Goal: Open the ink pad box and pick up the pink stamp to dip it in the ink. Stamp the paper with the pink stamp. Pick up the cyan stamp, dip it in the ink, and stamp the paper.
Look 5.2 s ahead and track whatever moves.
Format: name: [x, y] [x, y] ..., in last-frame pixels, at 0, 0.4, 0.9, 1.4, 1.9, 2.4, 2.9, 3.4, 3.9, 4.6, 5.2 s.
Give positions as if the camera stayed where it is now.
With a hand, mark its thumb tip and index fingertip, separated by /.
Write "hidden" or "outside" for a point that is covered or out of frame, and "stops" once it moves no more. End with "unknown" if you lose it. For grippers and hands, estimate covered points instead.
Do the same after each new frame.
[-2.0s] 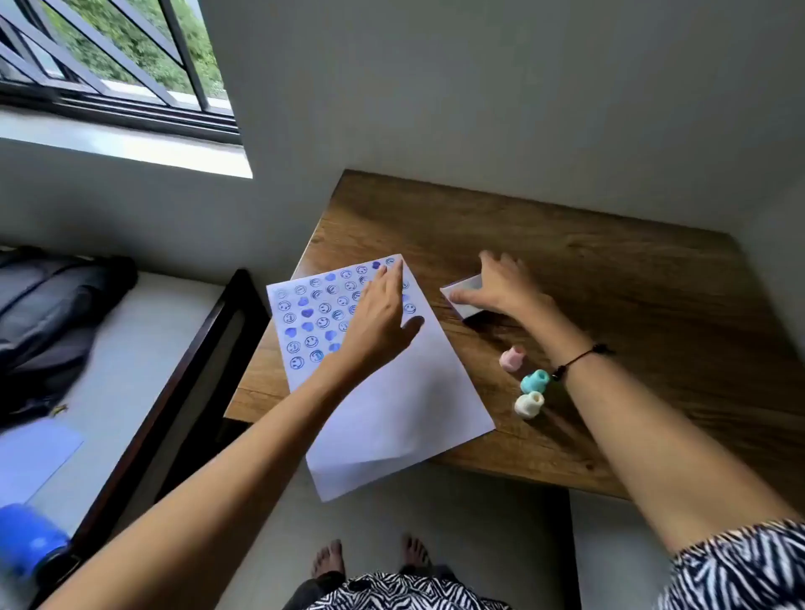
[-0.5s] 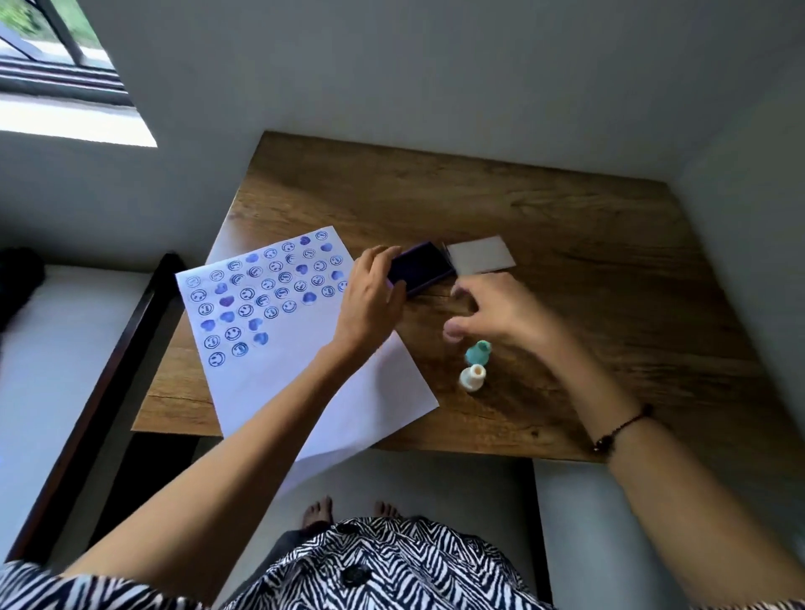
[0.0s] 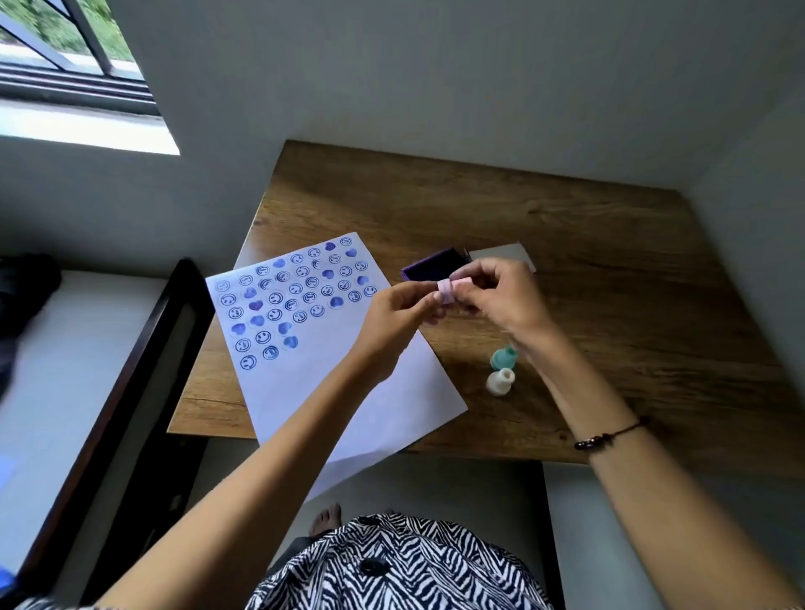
pink stamp: [457, 289] [453, 266] [442, 249] [441, 255] [312, 323] [316, 317] [320, 309] [327, 301] [361, 300] [467, 326] [466, 326]
cyan stamp: [503, 358] [503, 358] [503, 358] [503, 358] [503, 358] [503, 358] [503, 358] [503, 358] [503, 358] [503, 358] [473, 314]
pink stamp cap: [441, 292] [419, 279] [397, 272] [339, 288] [301, 302] [263, 316] [264, 316] [307, 307] [343, 306] hidden hidden
left hand: [441, 295]/[450, 286] [421, 278]/[431, 289] [399, 271]/[410, 281] [336, 286]/[345, 292] [252, 309]/[263, 317] [262, 316]/[270, 316] [260, 316]/[268, 315] [306, 313]/[312, 307] [341, 304]/[350, 303] [421, 310]/[432, 310] [460, 312]/[467, 306]
right hand: [443, 284]/[446, 276] [451, 256]/[448, 254] [445, 251]/[439, 250] [438, 250]/[432, 249] [313, 317]/[307, 315] [296, 313]/[291, 314] [318, 305]/[312, 303] [317, 295]/[312, 293] [352, 292]/[351, 292] [461, 314]/[467, 295] [468, 316]/[466, 301]

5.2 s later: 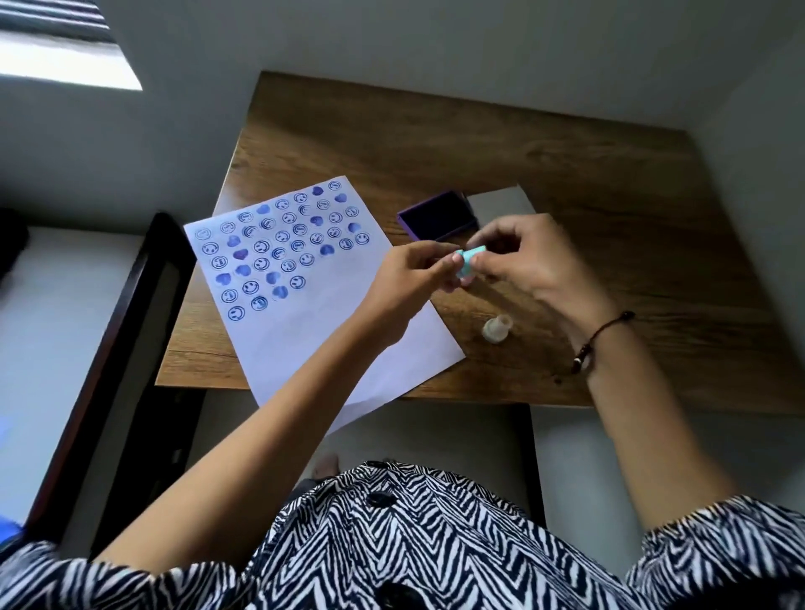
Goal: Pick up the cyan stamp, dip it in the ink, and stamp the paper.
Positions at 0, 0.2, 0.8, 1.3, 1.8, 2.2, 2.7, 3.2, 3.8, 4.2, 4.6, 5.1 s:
cyan stamp: [472, 259] [452, 245] [430, 210] [429, 214] [313, 268] [308, 266] [305, 272] [366, 217] [333, 257] [385, 227] [438, 216] [427, 220]
cyan stamp cap: [460, 263] [439, 248] [383, 236] [344, 236] [242, 266] [251, 266] [263, 268] [258, 266] [315, 265] [287, 255] [296, 256] [327, 255]
left hand: [458, 257]/[465, 251] [438, 248]/[449, 246] [376, 229]/[387, 237] [337, 228]/[348, 236] [241, 267]/[249, 256] [256, 270]/[258, 257] [264, 273]/[262, 256] [263, 273]/[262, 258] [312, 266]/[318, 254] [280, 259]/[286, 247] [289, 259]/[294, 245] [320, 256]/[327, 242]
right hand: [467, 260]/[465, 245] [454, 241]/[451, 230] [438, 200]/[426, 200] [433, 216]/[422, 211] [316, 268]/[307, 258] [317, 258]/[309, 250] [318, 257]/[300, 250] [368, 216]/[355, 206] [333, 254]/[326, 243] [388, 223]/[380, 213] [445, 210]/[434, 204] [433, 216]/[422, 212]

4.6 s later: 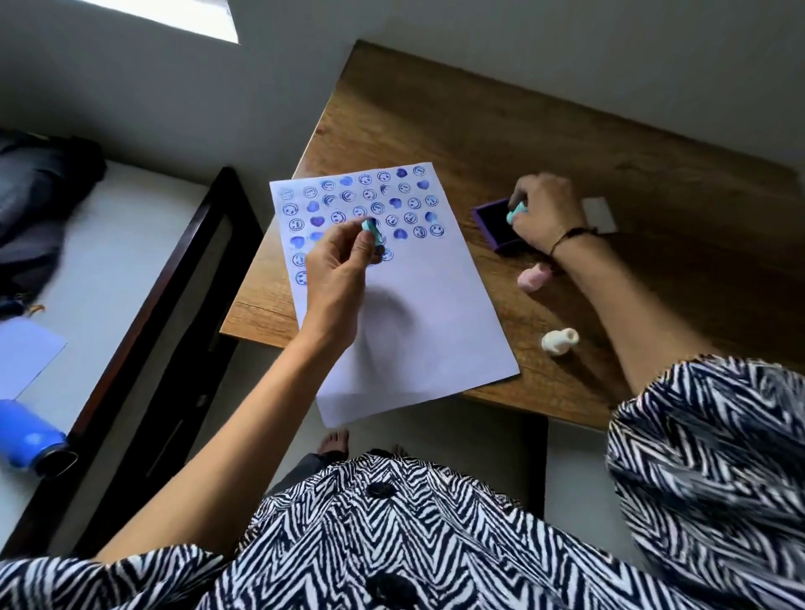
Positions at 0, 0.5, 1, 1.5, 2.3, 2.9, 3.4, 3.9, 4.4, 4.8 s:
cyan stamp: [516, 214] [504, 217] [453, 219] [381, 249] [513, 191] [506, 212] [414, 235] [402, 247] stops
cyan stamp cap: [372, 230] [404, 235] [362, 222] [361, 227] [361, 228] [384, 215] [369, 225] stops
left hand: [365, 232]/[372, 219] [397, 235]/[407, 222] [354, 222]/[362, 215] [358, 233]/[360, 222] [361, 236]/[362, 223] [383, 220]/[388, 209] [369, 232]/[371, 224] stops
right hand: [524, 209]/[513, 201] [511, 213]/[500, 207] [452, 223]/[444, 210] [389, 240]/[401, 225] [516, 187]/[514, 175] [515, 205]/[503, 200] [419, 236]/[411, 225] [413, 236]/[407, 226] [414, 240]/[400, 231] [412, 240]/[397, 231]

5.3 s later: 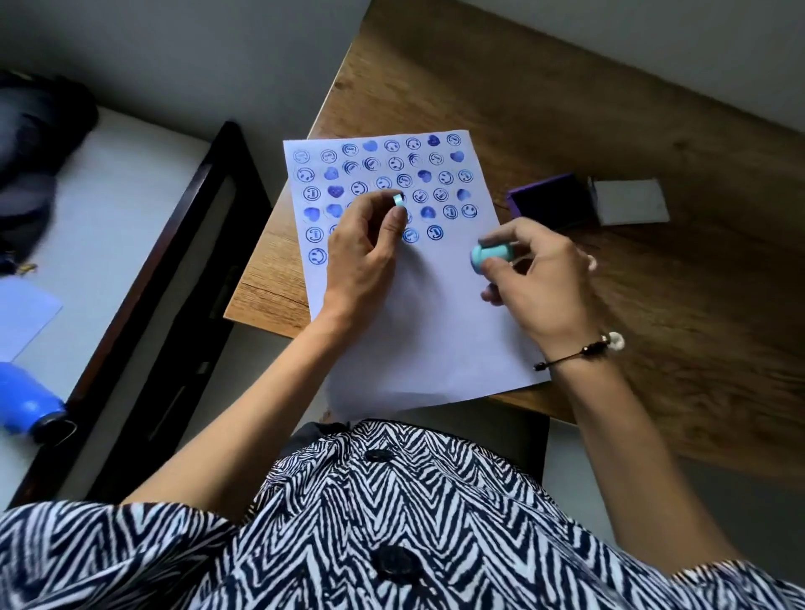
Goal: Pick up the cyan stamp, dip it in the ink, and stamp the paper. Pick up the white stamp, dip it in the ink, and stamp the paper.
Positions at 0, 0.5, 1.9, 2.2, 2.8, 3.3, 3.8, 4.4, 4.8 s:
cyan stamp: [489, 257] [497, 225] [628, 292] stops
white stamp: [614, 341] [614, 341] [602, 318] [598, 286] [551, 204] [558, 191] [489, 213] [453, 225] [479, 218]
cyan stamp cap: [399, 200] [473, 224] hidden hidden hidden hidden hidden hidden hidden
white stamp cap: hidden hidden [584, 315] [574, 281] [521, 235] [509, 229] [408, 205] [412, 214] [418, 217]
left hand: [400, 209]/[400, 196] [472, 230]/[485, 207] [578, 304]/[585, 289] [584, 280]/[591, 272] [517, 219]/[525, 234] [505, 220]/[517, 234] [411, 202]/[415, 208] [415, 218]/[411, 216] [421, 224]/[416, 219]
right hand: [485, 255]/[476, 241] [491, 219]/[491, 204] [600, 310]/[605, 297] [587, 277]/[593, 259] [565, 190]/[557, 177] [563, 187]/[551, 185] [478, 213]/[476, 203] [466, 214]/[458, 205] [464, 218]/[453, 208]

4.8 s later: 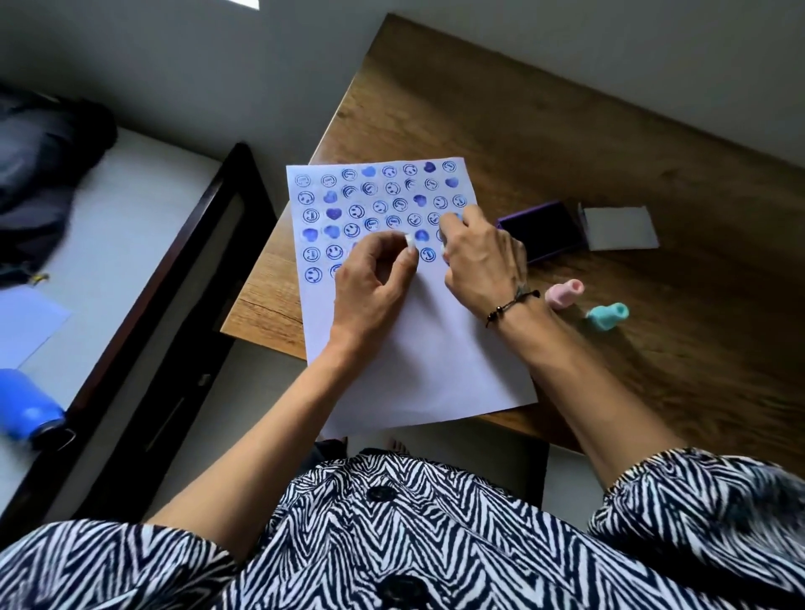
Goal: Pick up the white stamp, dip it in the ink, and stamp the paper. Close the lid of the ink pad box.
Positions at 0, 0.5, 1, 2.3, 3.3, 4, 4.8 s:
purple ink pad box with white lid: [542, 231] [542, 231] [542, 231] [542, 231] [581, 237] [598, 238] [569, 227]
white stamp: [469, 242] [505, 232] [498, 260] [590, 343] stops
white stamp cap: [410, 240] [412, 244] [470, 258] hidden hidden hidden hidden
left hand: [413, 247]/[408, 242] [412, 244]/[409, 239] [471, 264]/[479, 252] [536, 309]/[540, 296] [587, 278]/[599, 161] [578, 239]/[696, 119] [555, 264]/[618, 130]
right hand: [456, 242]/[446, 232] [511, 224]/[503, 223] [489, 254]/[491, 247] [622, 273]/[638, 276] [693, 185]/[616, 183] [702, 160]/[600, 188] [542, 261]/[600, 180]

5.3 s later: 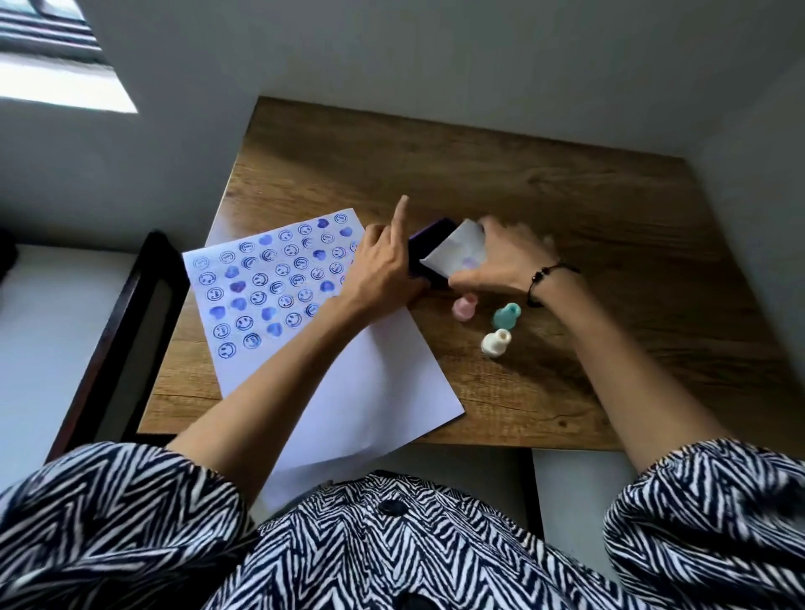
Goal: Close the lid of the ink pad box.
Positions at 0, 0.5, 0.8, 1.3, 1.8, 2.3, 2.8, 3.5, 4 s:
purple ink pad box with white lid: [447, 252] [436, 245] [432, 245] [434, 244] [433, 239] [435, 234] [431, 235] [442, 233] [430, 230]
left hand: [429, 278]/[397, 196] [422, 274]/[385, 195] [420, 275]/[384, 197] [417, 275]/[387, 196] [415, 274]/[388, 197] [403, 270]/[386, 194] [397, 269]/[383, 193] [404, 256]/[391, 179] [403, 254]/[386, 180]
right hand: [447, 280]/[477, 233] [431, 274]/[465, 225] [424, 275]/[459, 233] [430, 275]/[461, 225] [426, 268]/[454, 218] [430, 267]/[454, 211] [426, 266]/[441, 214] [446, 267]/[456, 216] [425, 260]/[428, 211]

